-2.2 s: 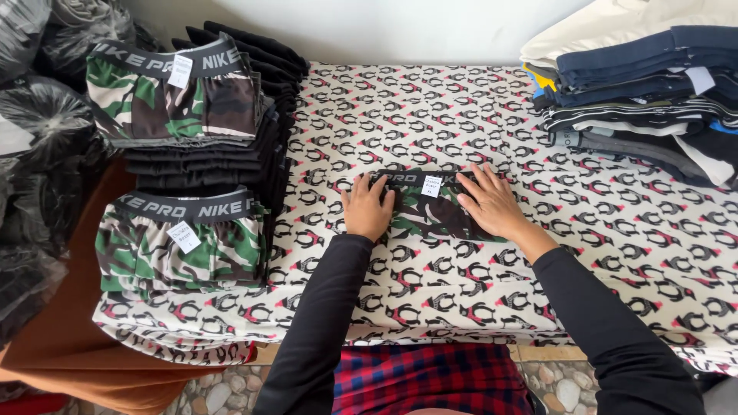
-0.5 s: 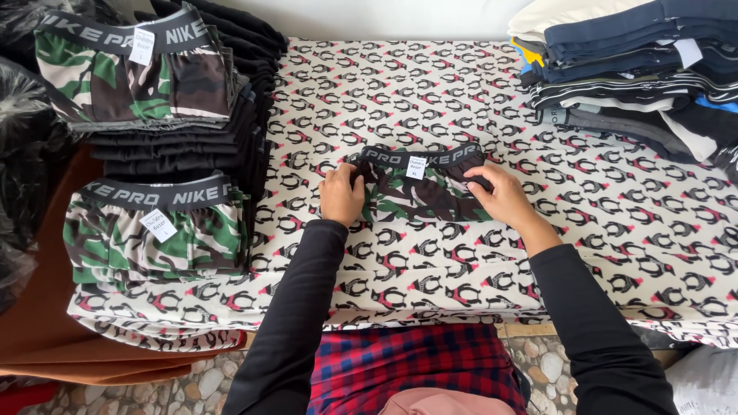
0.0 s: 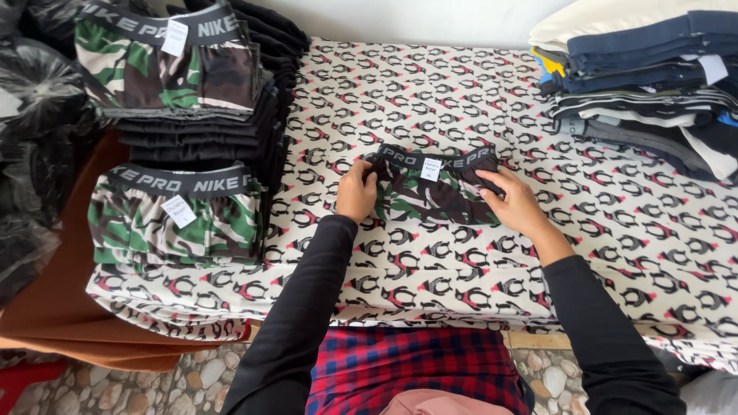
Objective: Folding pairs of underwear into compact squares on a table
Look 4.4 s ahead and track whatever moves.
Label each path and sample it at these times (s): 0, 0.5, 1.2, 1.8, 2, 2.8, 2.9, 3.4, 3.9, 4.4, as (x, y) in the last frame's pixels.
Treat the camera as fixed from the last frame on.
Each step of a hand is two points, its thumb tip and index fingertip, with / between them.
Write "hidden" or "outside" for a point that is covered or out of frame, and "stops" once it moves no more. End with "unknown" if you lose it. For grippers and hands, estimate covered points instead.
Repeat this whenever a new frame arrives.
green camouflage boxer shorts: (431, 187) (334, 172) (162, 205) (169, 200) stops
cream boxer shorts with navy waistband: (634, 15) (634, 15) (634, 15) (634, 15) (634, 15) (634, 15) (634, 15) outside outside (465, 122)
left hand: (375, 176)/(372, 168) (256, 151)/(257, 141) (68, 197)/(65, 192) (174, 175)/(132, 160) (176, 176)/(132, 163) (403, 186)/(392, 148) (420, 195)/(414, 162) (435, 202)/(430, 183) (427, 188)/(426, 160) (392, 169)/(401, 158)
right hand: (482, 193)/(475, 174) (391, 184)/(381, 147) (241, 230)/(213, 190) (225, 222)/(213, 187) (225, 225)/(212, 190) (503, 85)/(504, 65) (547, 66)/(557, 39) (581, 46)/(588, 41) (505, 64)/(508, 72) (401, 174)/(399, 157)

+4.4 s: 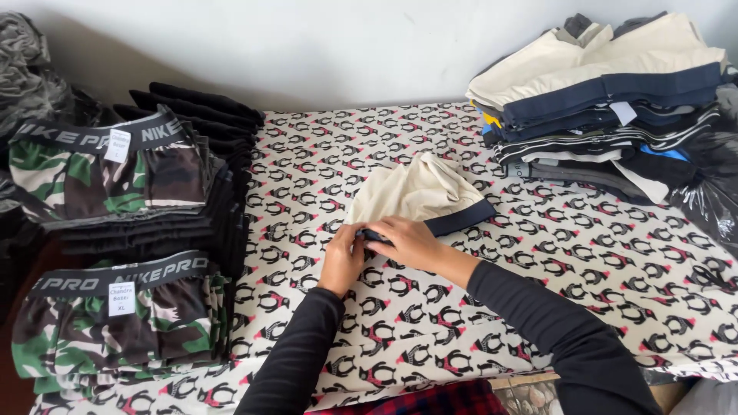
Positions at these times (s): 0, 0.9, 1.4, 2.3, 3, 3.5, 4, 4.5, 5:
cream boxer shorts with navy waistband: (417, 198) (371, 203) (361, 135) (379, 257) (381, 261) (387, 258) stops
left hand: (361, 236)/(368, 225) (269, 199)/(271, 198) (238, 120)/(244, 120) (308, 332)/(308, 324) (449, 308)/(439, 306) (452, 305)/(450, 303) (452, 317)/(465, 304) (370, 250)/(354, 226) (352, 248)/(332, 226)
right hand: (370, 241)/(367, 225) (462, 185)/(458, 174) (484, 86)/(486, 74) (480, 310)/(473, 299) (455, 201)/(469, 198) (474, 195)/(479, 191) (397, 239)/(392, 218) (391, 251)/(393, 216) (391, 252)/(393, 215)

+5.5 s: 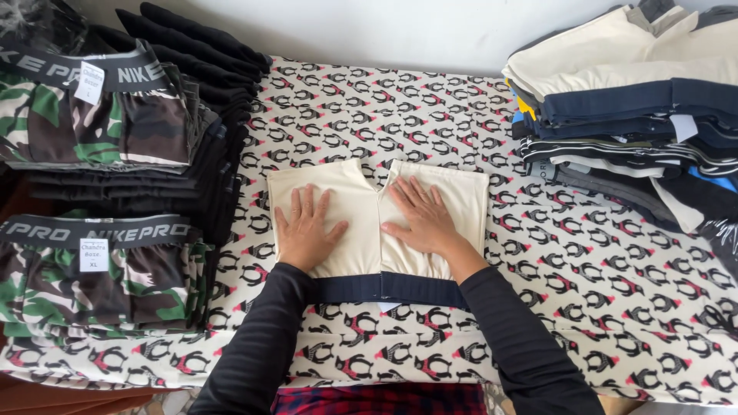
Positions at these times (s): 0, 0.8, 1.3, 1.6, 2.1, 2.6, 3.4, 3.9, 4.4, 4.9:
left hand: (345, 221)/(325, 193) (348, 224)/(325, 192) (348, 221)/(323, 190) (349, 222)/(325, 192) (416, 273)/(417, 233) (479, 281)/(490, 271) (430, 280)/(436, 273) (440, 309)/(436, 274) (431, 300)/(435, 281) (432, 307)/(425, 289)
right hand: (385, 229)/(392, 188) (427, 193)/(429, 172) (379, 247)/(377, 214) (410, 234)/(409, 204) (454, 196)/(462, 177) (477, 189)/(491, 174) (438, 164)/(444, 145) (422, 176)/(420, 168) (405, 201)/(403, 179) (405, 221)/(408, 201)

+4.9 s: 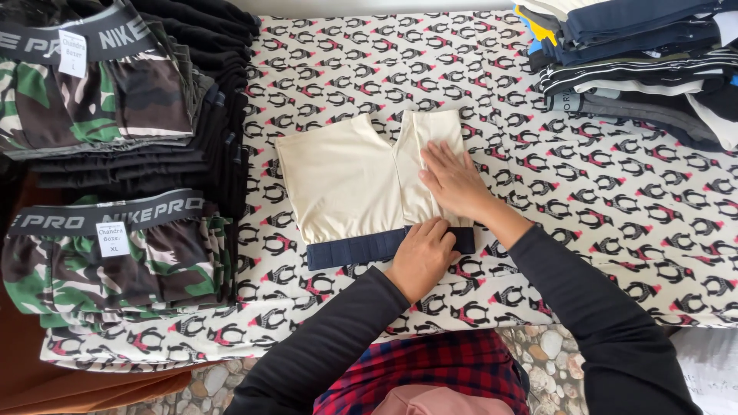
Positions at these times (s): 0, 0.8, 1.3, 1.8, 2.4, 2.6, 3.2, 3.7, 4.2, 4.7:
cream boxer shorts with navy waistband: (385, 189) (385, 189) (383, 190) (404, 186) stops
left hand: (458, 255)/(450, 238) (315, 200)/(296, 184) (298, 171)/(290, 164) (371, 161)/(354, 148) (408, 211)/(407, 193) (410, 216)/(413, 191) (425, 234)/(418, 201) (426, 243)/(431, 213) (426, 244)/(430, 221) (438, 245)/(426, 209)
right hand: (421, 172)/(422, 152) (418, 191)/(423, 164) (414, 193)/(421, 166) (414, 195)/(421, 167) (415, 194)/(423, 166) (416, 194)/(421, 167) (450, 224)/(449, 228) (459, 240)/(451, 238) (443, 239)/(439, 235) (438, 212)/(437, 213)

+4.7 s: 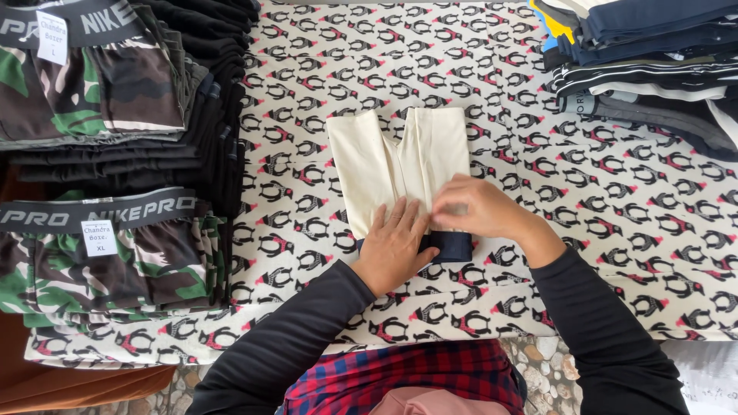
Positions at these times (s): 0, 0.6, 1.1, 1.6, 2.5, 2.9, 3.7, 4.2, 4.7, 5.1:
left hand: (436, 249)/(425, 213) (432, 246)/(434, 204) (435, 247)/(437, 218) (434, 248)/(437, 219) (432, 246)/(435, 219) (393, 236)/(413, 213) (378, 263)/(385, 235) (374, 268)/(381, 242) (380, 261)/(380, 241) (370, 229)/(383, 217)
right hand: (437, 216)/(436, 218) (408, 178)/(401, 167) (375, 125)/(375, 106) (403, 131)/(399, 127) (413, 175)/(416, 145) (422, 207)/(418, 175) (412, 244)/(439, 232) (415, 251)/(439, 242) (443, 267)/(440, 242) (463, 234)/(446, 225)

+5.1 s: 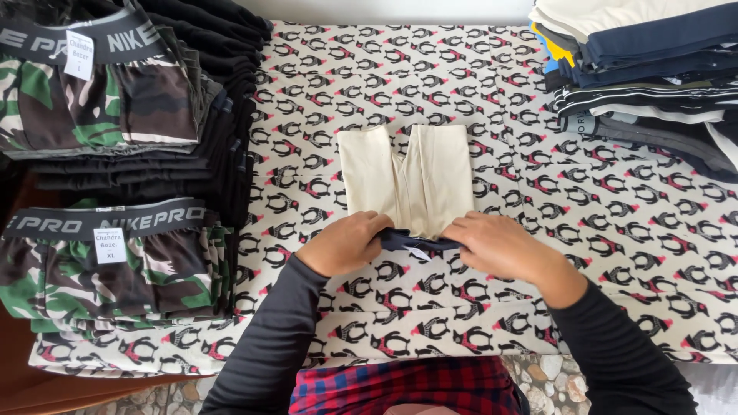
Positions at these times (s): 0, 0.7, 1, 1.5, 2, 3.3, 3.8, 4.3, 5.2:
cream boxer shorts with navy waistband: (407, 193) (410, 220) (408, 204) (409, 201) (408, 200) (407, 199) (401, 202) stops
left hand: (375, 241)/(388, 229) (363, 208)/(365, 199) (363, 177)/(353, 169) (356, 181)/(344, 159) (351, 178)/(336, 164) (353, 177)/(333, 161) (404, 214)/(386, 181) (401, 217)/(388, 184) (409, 215)/(408, 190)
right hand: (467, 245)/(450, 236) (465, 208)/(455, 188) (455, 179)/(452, 160) (457, 178)/(464, 152) (458, 178)/(467, 150) (455, 175)/(466, 148) (422, 214)/(430, 180) (426, 208)/(428, 180) (449, 176)/(443, 158)

